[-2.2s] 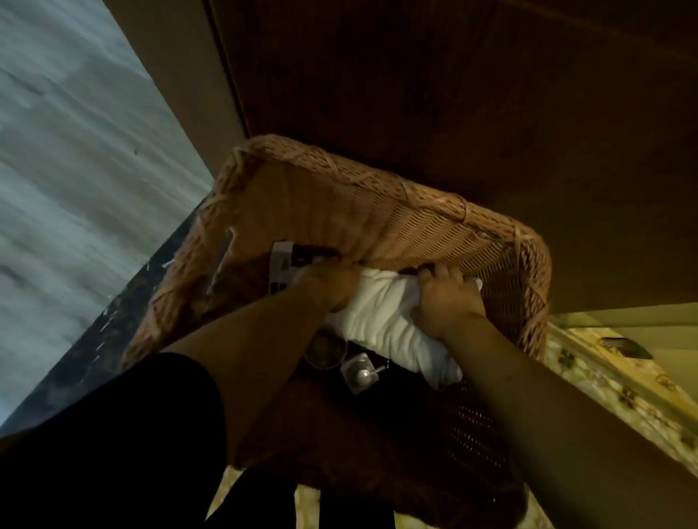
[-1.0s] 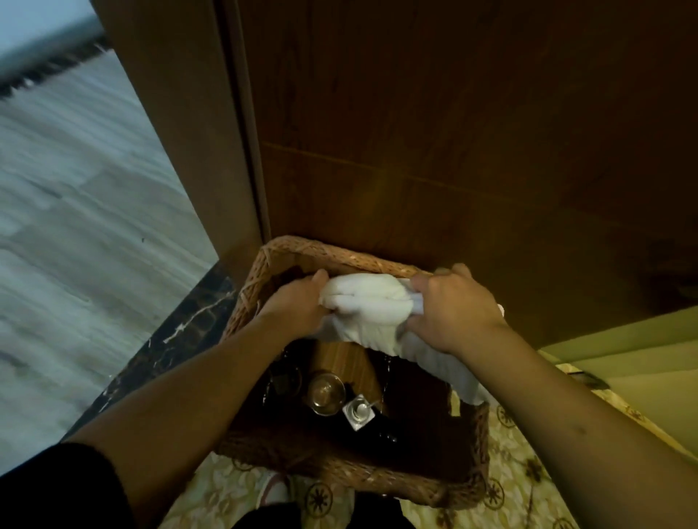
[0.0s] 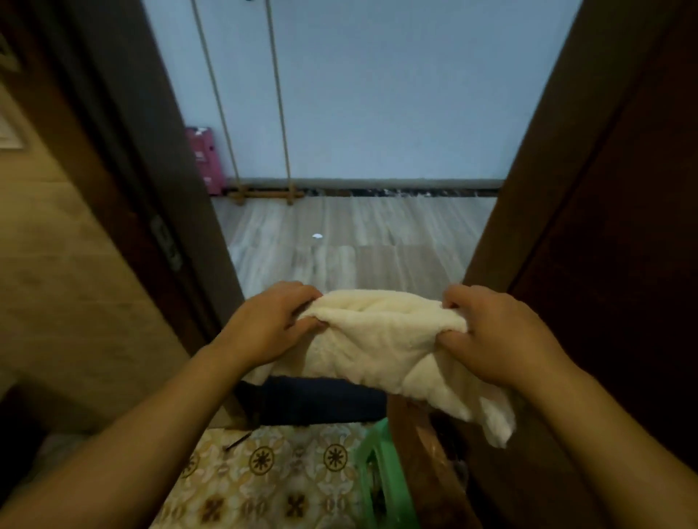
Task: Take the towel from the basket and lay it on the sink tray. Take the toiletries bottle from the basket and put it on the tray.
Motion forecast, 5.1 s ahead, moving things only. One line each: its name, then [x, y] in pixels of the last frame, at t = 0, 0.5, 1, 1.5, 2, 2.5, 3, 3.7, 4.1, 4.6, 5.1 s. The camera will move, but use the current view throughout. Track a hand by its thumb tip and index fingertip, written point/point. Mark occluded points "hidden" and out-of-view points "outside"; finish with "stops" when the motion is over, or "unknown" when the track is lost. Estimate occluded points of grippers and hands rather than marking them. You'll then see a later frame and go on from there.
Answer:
white folded towel: [382, 342] outside outside outside outside outside outside outside stops
left hand: [326, 318]/[327, 302] outside outside outside outside outside outside outside outside [109, 361]/[120, 350] [387, 405]/[389, 394]
right hand: [433, 331]/[441, 319] [6, 395]/[5, 376] outside outside outside outside outside outside outside [146, 375]/[156, 376] [426, 471]/[436, 486]

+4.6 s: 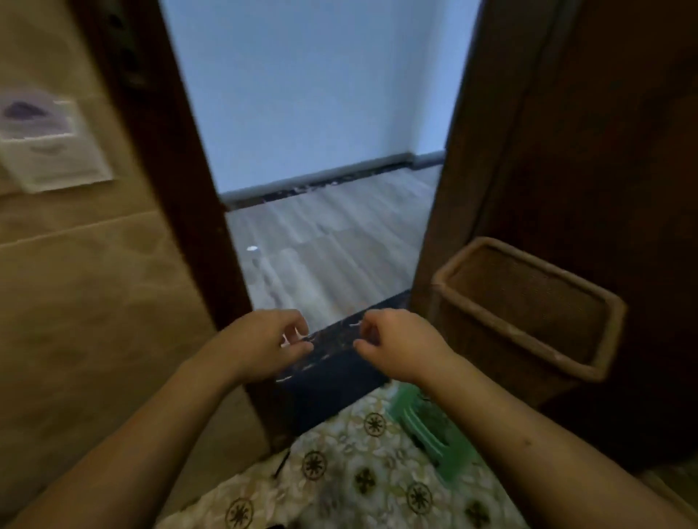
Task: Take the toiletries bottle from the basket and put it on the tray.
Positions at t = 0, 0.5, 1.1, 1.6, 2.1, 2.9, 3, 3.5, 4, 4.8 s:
white pump bottle: hidden hidden [519, 327] [520, 342] [527, 329] [579, 239] [575, 240] [461, 386] outside hidden
dark pump bottle with white label: hidden hidden [535, 342] hidden hidden [588, 251] [580, 249] [454, 344] outside outside
left hand: [314, 346]/[310, 337] [505, 295]/[499, 290] [512, 305]/[507, 305] [522, 348]/[514, 348] [523, 339]/[520, 336] [547, 228]/[531, 227] [536, 224]/[520, 222] [399, 347]/[395, 361] outside unknown
right hand: [353, 342]/[362, 338] [551, 318]/[560, 323] [549, 327]/[549, 327] [522, 368]/[524, 371] [534, 349]/[534, 353] [565, 242]/[569, 233] [553, 237]/[557, 229] [422, 327]/[429, 310] outside outside

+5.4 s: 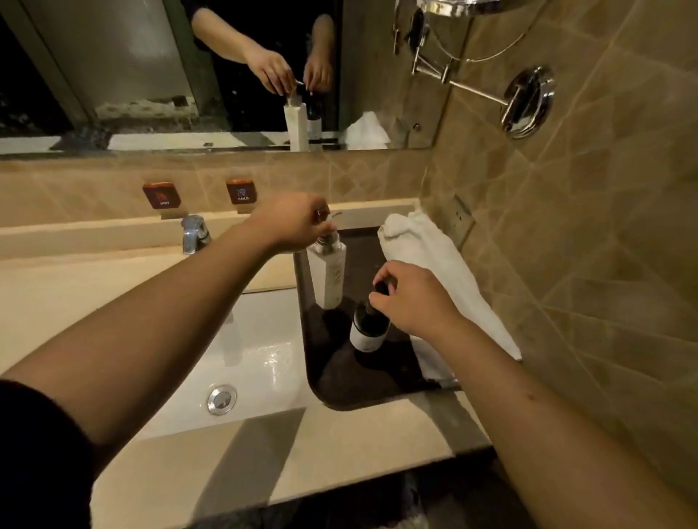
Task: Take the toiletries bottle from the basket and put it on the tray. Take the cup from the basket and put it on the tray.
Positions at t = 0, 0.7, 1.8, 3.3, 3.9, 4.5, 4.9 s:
white pump bottle: [327, 268] [332, 222] stops
dark pump bottle with white label: [370, 324] [342, 264] [340, 258] stops
left hand: [335, 222]/[327, 214] [336, 180]/[329, 176] [344, 284]/[340, 276] unknown
right hand: [370, 291]/[373, 281] [339, 231]/[342, 225] [369, 279]/[379, 277] unknown

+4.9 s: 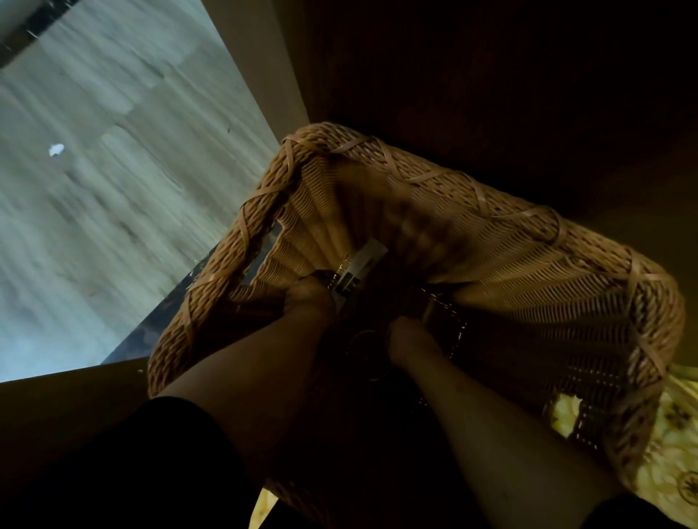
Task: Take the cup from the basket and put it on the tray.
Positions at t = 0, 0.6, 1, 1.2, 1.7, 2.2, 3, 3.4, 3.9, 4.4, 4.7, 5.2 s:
clear plastic cup with toothbrush packet: [342, 290] [340, 281] outside outside hidden hidden hidden outside outside outside outside outside
empty clear plastic cup: [370, 351] [432, 321] outside outside hidden hidden outside outside outside outside outside outside
left hand: [340, 294]/[329, 282] [309, 290]/[301, 262] outside outside unknown
right hand: [396, 342]/[394, 337] [453, 269]/[448, 285] [182, 414]/[218, 441] outside unknown

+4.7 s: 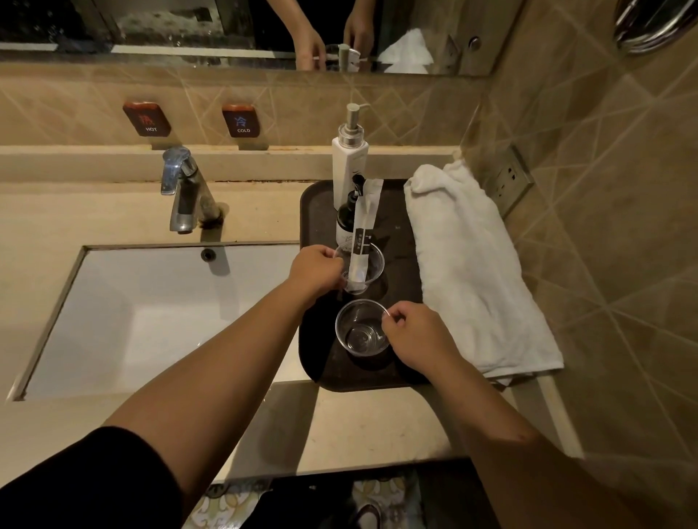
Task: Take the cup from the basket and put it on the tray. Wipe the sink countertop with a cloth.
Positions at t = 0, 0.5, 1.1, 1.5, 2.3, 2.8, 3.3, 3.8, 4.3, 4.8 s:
left hand: [340, 263]/[345, 263] [345, 261]/[329, 250] [154, 409]/[145, 394] outside outside outside outside outside outside outside
right hand: [386, 314]/[385, 324] [363, 326]/[385, 301] [251, 368]/[263, 337] outside/[30, 446] outside outside outside outside outside outside

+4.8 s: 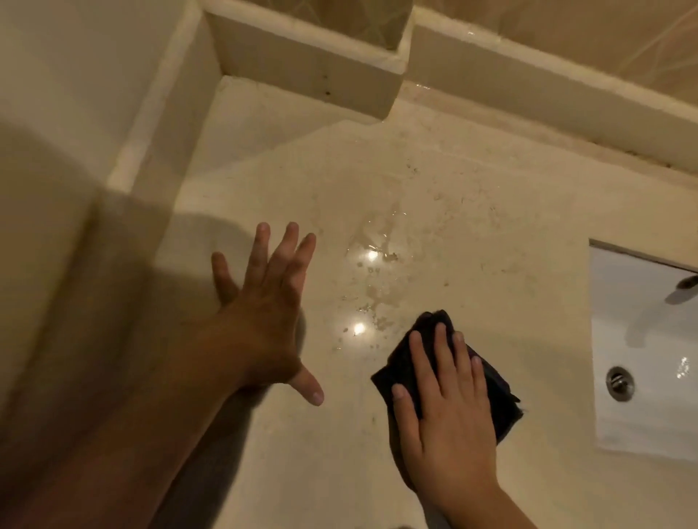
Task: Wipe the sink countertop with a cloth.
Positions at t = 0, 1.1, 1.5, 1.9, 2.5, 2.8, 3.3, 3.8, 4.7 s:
dark blue cloth: [445, 384] [505, 346] [371, 256] [469, 232] [420, 265] [437, 343] [509, 272] [449, 341] [440, 356]
left hand: [331, 407]/[306, 229] [346, 393]/[294, 228] [346, 387]/[291, 224] [345, 389]/[297, 224] [350, 399]/[303, 252] [360, 410]/[305, 250] [417, 462]/[344, 302] [415, 456]/[336, 296] [460, 528]/[363, 360]
right hand: [404, 383]/[417, 333] [470, 331]/[490, 293] [319, 265]/[330, 220] [438, 221]/[447, 187] [366, 261]/[400, 217] [402, 355]/[401, 310] [476, 253]/[479, 227] [418, 361]/[406, 326] [406, 368]/[396, 334]

